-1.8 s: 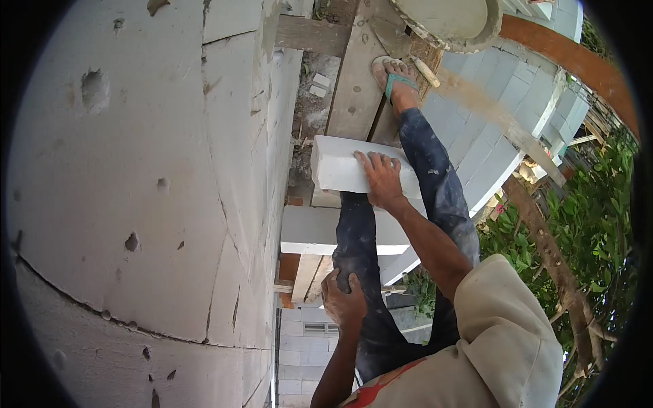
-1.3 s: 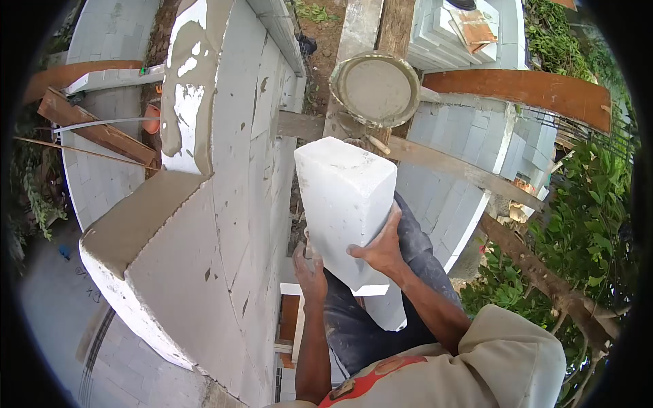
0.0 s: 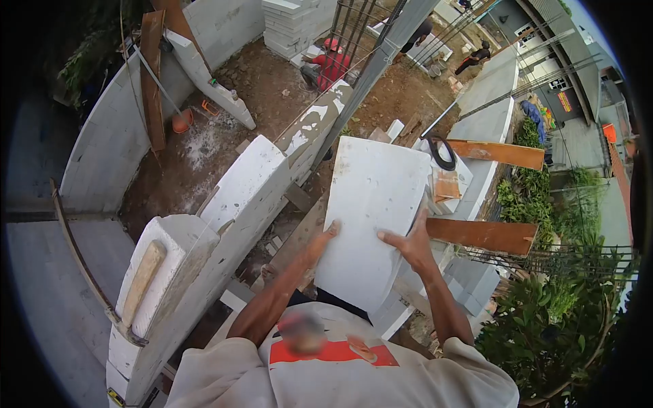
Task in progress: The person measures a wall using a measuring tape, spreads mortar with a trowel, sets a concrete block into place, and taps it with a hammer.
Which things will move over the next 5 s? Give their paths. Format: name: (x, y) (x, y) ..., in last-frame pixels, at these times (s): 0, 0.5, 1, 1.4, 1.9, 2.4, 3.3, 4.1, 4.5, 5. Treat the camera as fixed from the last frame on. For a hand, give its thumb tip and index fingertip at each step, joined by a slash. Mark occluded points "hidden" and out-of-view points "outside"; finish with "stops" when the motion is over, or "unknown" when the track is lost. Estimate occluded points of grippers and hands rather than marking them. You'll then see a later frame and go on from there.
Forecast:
white concrete block: (372, 219) (380, 233) (367, 225) (341, 224) (329, 217) (339, 82) (326, 49) (328, 94) (329, 100) (325, 106)
left hand: (339, 219)/(349, 221) (362, 269)/(347, 212) (363, 270)/(335, 218) (345, 267)/(314, 222) (341, 276)/(297, 231) (376, 201)/(229, 41) (341, 40)/(315, 10) (339, 98)/(314, 67) (339, 106)/(317, 73) (338, 111)/(317, 79)
right hand: (382, 233)/(412, 198) (374, 253)/(351, 212) (369, 252)/(345, 240) (359, 243)/(369, 194) (356, 223)/(336, 221) (402, 130)/(348, 92) (337, 75)/(327, 71) (333, 113)/(333, 115) (337, 117)/(336, 121) (333, 122)/(333, 127)

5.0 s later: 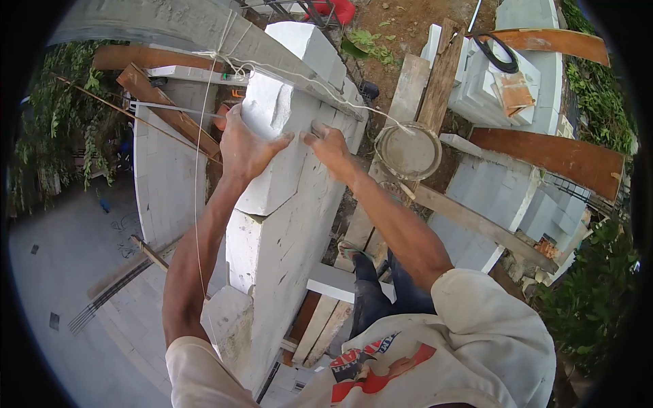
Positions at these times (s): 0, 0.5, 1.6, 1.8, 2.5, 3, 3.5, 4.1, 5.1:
white concrete block: (281, 122) (259, 139) (256, 151) (256, 151) (256, 151) (265, 140) (265, 131) (278, 109) (279, 122)
claw hammer with wooden handle: hidden hidden (208, 372) (207, 380) (336, 254) (259, 188) (272, 158) (277, 134) (380, 225)
left hand: (288, 136)/(239, 107) (259, 150)/(231, 124) outside/(275, 396) (290, 368)/(285, 352) (256, 241)/(207, 227) (259, 218)/(218, 203) (259, 217)/(215, 200) (263, 199)/(218, 176) (265, 198)/(226, 172)
right hand: (303, 136)/(317, 127) (316, 154)/(321, 144) (210, 367)/(205, 361) (214, 374)/(211, 369) (335, 276)/(335, 234) (294, 210)/(257, 173) (310, 183)/(275, 144) (306, 169)/(294, 135) (390, 253)/(396, 244)

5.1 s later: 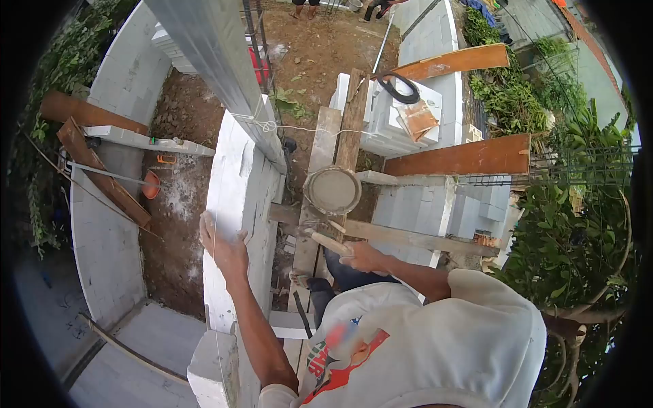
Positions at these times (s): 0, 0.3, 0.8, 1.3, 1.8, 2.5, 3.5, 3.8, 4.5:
claw hammer with wooden handle: (329, 243) (388, 251) (354, 157) (340, 233) (248, 349) outside hidden hidden hidden
mortar trowel with wooden handle: (332, 222) (332, 222) (332, 222) (332, 222) (332, 222) (332, 222) (327, 217) (333, 232) (340, 200)
left hand: (239, 234)/(207, 214) (310, 267)/(297, 246) (334, 316)/(317, 310) (318, 323)/(314, 314) (300, 339)/(291, 330) (299, 362)/(302, 361) (316, 307)/(302, 306) stops
right hand: (342, 261)/(344, 255) (381, 257)/(385, 260) (359, 168)/(361, 168) (359, 253)/(356, 243) (284, 392)/(266, 382) outside (332, 224)/(334, 221) (334, 240)/(339, 237) (340, 208)/(344, 209)

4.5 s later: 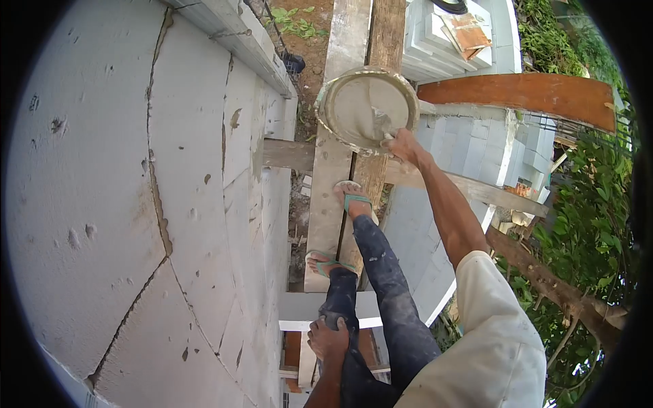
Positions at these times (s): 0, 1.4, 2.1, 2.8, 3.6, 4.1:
mortar trowel with wooden handle: (384, 128) (155, 358) (382, 125) (167, 310) (358, 179) (387, 131)
right hand: (387, 142)/(393, 144) (231, 405)/(186, 402) (388, 154)/(397, 151) (252, 396)/(238, 385) (363, 216)/(373, 206) (392, 149)/(395, 152)

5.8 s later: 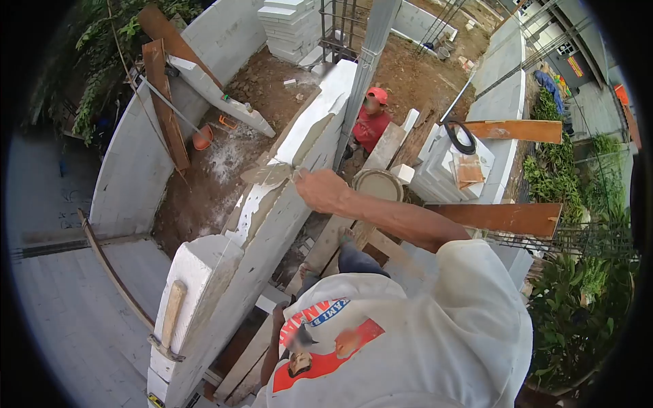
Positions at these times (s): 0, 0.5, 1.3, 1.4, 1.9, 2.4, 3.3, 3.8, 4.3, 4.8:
mortar trowel with wooden handle: (276, 174) (378, 205) (395, 175) (407, 152) (376, 60) (383, 99) (382, 200) (363, 168) (343, 115) (347, 182)
left hand: (292, 303)/(288, 303) (310, 311)/(309, 311) (306, 300)/(302, 299) (307, 298)/(302, 295) (306, 275)/(301, 276) (322, 287)/(317, 289) (344, 285)/(321, 275) (313, 276)/(310, 271) (291, 292)/(287, 288) (292, 291)/(288, 290)
right hand: (309, 192)/(309, 185) (381, 216)/(384, 219) (407, 193)/(405, 195) (416, 174)/(413, 177) (387, 74)/(385, 68) (399, 112)/(397, 104) (384, 209)/(386, 210) (371, 197)/(362, 196) (333, 149)/(342, 142) (355, 210)/(359, 199)

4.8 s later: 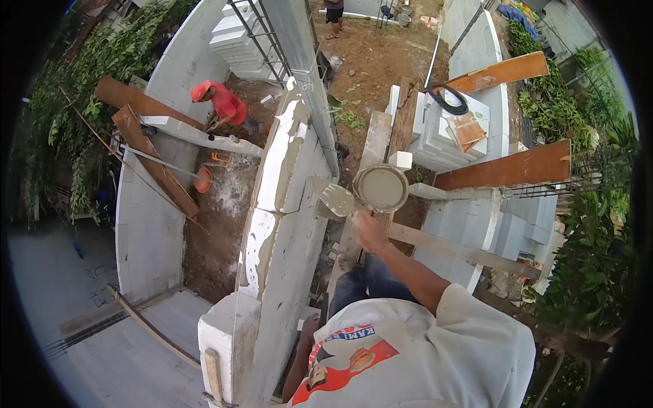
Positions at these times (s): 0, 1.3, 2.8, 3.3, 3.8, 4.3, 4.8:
mortar trowel with wooden handle: (340, 202) (359, 208) (280, 310) (393, 212) (395, 179) (379, 186) (373, 176)
left hand: (321, 317)/(319, 315) (344, 309)/(336, 305) (319, 329)/(314, 325) (334, 327)/(336, 327) (340, 327)/(339, 327) (342, 319)/(345, 318) (344, 320)/(346, 319)
right hand: (356, 227)/(357, 214) (380, 226)/(379, 220) (325, 333)/(322, 321) (391, 223)/(394, 223) (401, 192)/(403, 189) (390, 179)/(388, 179) (371, 170)/(372, 170)

